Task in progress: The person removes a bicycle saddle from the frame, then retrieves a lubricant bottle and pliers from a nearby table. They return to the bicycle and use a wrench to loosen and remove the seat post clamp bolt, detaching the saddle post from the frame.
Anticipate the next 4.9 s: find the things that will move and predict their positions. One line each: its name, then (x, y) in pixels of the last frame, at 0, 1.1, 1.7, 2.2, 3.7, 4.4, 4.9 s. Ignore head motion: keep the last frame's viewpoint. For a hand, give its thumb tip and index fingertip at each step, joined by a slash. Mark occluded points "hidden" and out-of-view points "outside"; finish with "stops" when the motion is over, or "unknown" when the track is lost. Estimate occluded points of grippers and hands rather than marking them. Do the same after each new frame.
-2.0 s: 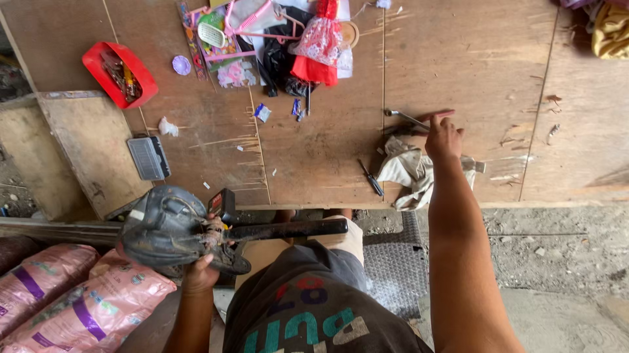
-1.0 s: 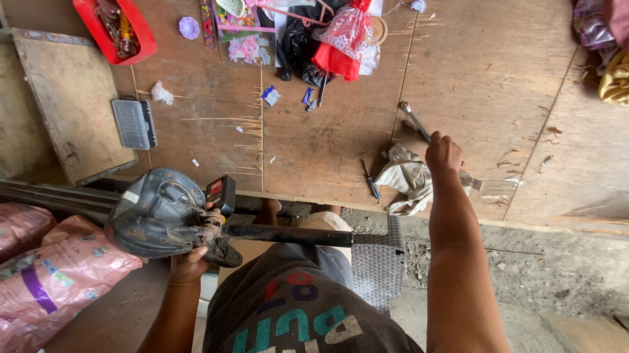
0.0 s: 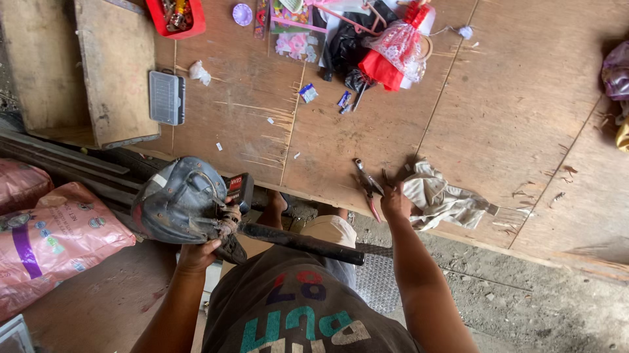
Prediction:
black and red bicycle saddle with seat post: (187, 206) (81, 240) (4, 271) outside outside outside outside
small lubricant bottle with yellow nozzle: (239, 191) (100, 218) (12, 238) outside outside outside outside
red-handled pliers: (370, 190) (214, 214) (0, 121) outside outside outside outside
L-shaped metal socket wrench: (374, 182) (255, 201) (58, 104) outside outside outside outside
left hand: (217, 241)/(224, 200) (105, 260)/(97, 238) (30, 274)/(25, 257) outside outside outside outside
right hand: (387, 196)/(385, 193) (251, 205)/(263, 207) (70, 119)/(74, 112) outside outside outside outside

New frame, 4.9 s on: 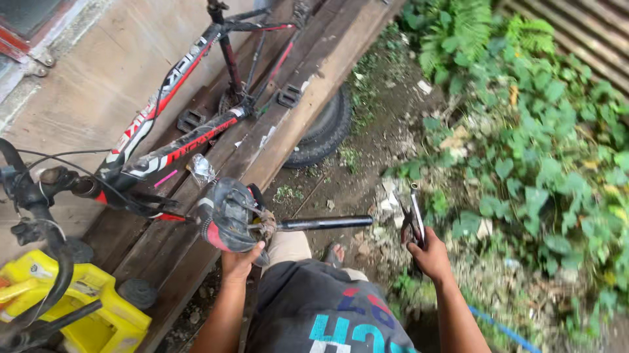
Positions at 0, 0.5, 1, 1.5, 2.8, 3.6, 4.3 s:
black and red bicycle saddle with seat post: (234, 218) (271, 118) (300, 42) (319, 57) (343, 40) outside (328, 2)
small lubricant bottle with yellow nozzle: (255, 195) (268, 116) (279, 51) (303, 86) (309, 49) (305, 71) (308, 68)
red-handled pliers: (407, 226) (389, 143) (356, 78) (317, 71) (317, 58) stops
L-shaped metal socket wrench: (417, 214) (393, 133) (354, 66) (317, 57) (319, 43) stops
left hand: (264, 245)/(247, 220) (293, 150)/(280, 135) (319, 94)/(288, 81) (340, 107)/(316, 109) (323, 74)/(315, 67) (313, 99)/(310, 89) (310, 93)/(310, 83)
right hand: (412, 247)/(420, 237) (397, 156)/(403, 146) (358, 82)/(361, 80) (326, 66)/(325, 56) (371, 81)/(377, 84) (343, 35)/(347, 42) (330, 56)/(328, 51)

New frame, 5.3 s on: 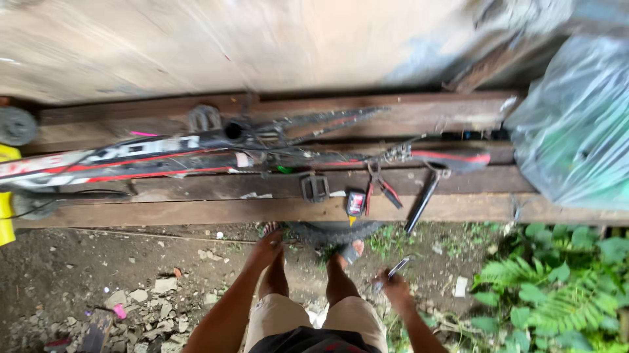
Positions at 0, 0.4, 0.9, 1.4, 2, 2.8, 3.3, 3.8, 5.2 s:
L-shaped metal socket wrench: (392, 274) (332, 276) (262, 173) (267, 160) (242, 160) (268, 154) (245, 164) (233, 166) (231, 173)
left hand: (284, 241)/(283, 228) (245, 253)/(246, 240) (248, 155)/(252, 116) (258, 147)/(260, 131) (260, 143)/(263, 129) (261, 140)/(261, 128) (261, 141)/(262, 131) stops
right hand: (379, 267)/(375, 270) (334, 257)/(338, 252) (279, 167)/(274, 176) (289, 161)/(295, 168) (263, 157)/(240, 164) (271, 160)/(274, 164) (238, 171)/(230, 182) (216, 172)/(208, 178) (223, 185)/(221, 190)

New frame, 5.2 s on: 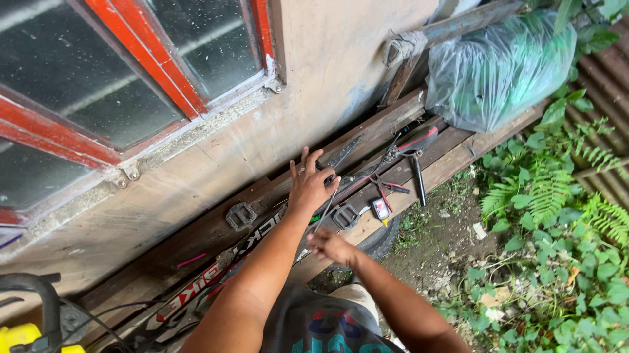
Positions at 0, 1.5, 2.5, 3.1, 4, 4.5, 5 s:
L-shaped metal socket wrench: (325, 211) (323, 217) hidden (365, 172) (338, 199) (337, 211) (343, 282)
right hand: (312, 232)/(313, 237) (305, 240)/(306, 247) (305, 233)/(301, 234) (386, 159)/(385, 157) (341, 227)/(341, 215) (323, 245)/(325, 241) (359, 257)/(355, 257)

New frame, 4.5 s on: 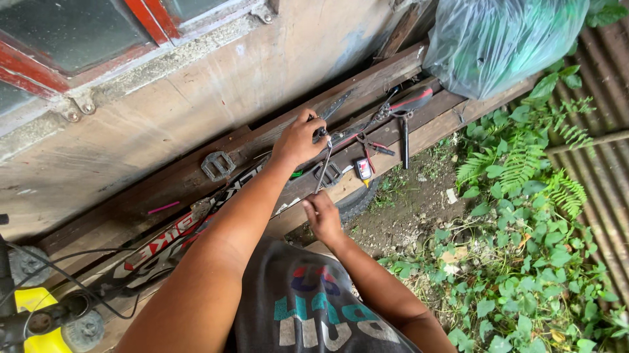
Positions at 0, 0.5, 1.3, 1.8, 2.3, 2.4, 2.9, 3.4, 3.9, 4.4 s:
L-shaped metal socket wrench: (323, 170) (321, 240) (325, 172) (314, 172) (347, 128) (352, 117) (313, 165) (341, 148) (328, 174) (330, 162)
left hand: (329, 139)/(324, 128) (330, 132)/(324, 128) (330, 141)/(321, 129) (330, 137)/(323, 130) (326, 140)/(321, 128) (326, 140)/(323, 128) (319, 144)/(322, 129) (334, 141)/(322, 128) (318, 122)/(322, 117) (313, 116)/(319, 105)
right hand: (306, 204)/(308, 199) (339, 217)/(335, 217) (317, 198)/(314, 203) (296, 199)/(302, 200) (375, 113)/(372, 112) (383, 92)/(380, 89) (289, 208)/(291, 187) (332, 166)/(327, 163) (333, 206)/(330, 203) (324, 192)/(322, 189)

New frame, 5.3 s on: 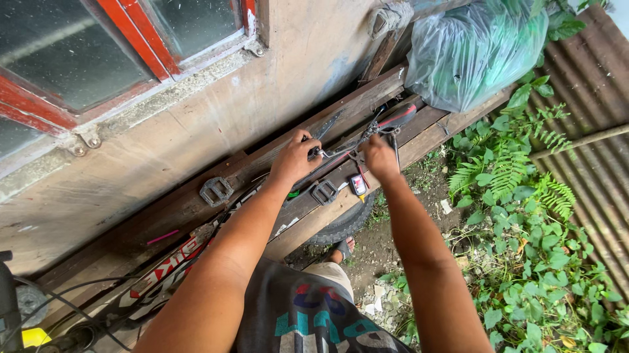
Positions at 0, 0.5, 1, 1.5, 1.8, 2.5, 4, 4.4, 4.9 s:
L-shaped metal socket wrench: (340, 152) (328, 166) (315, 181) (354, 132) (340, 167) (295, 231) hidden hidden hidden
right hand: (368, 150)/(361, 149) (320, 188)/(307, 182) (313, 228)/(307, 226) (376, 136)/(374, 136) (358, 191)/(352, 182) (300, 218)/(302, 212) (330, 145)/(322, 156) stops

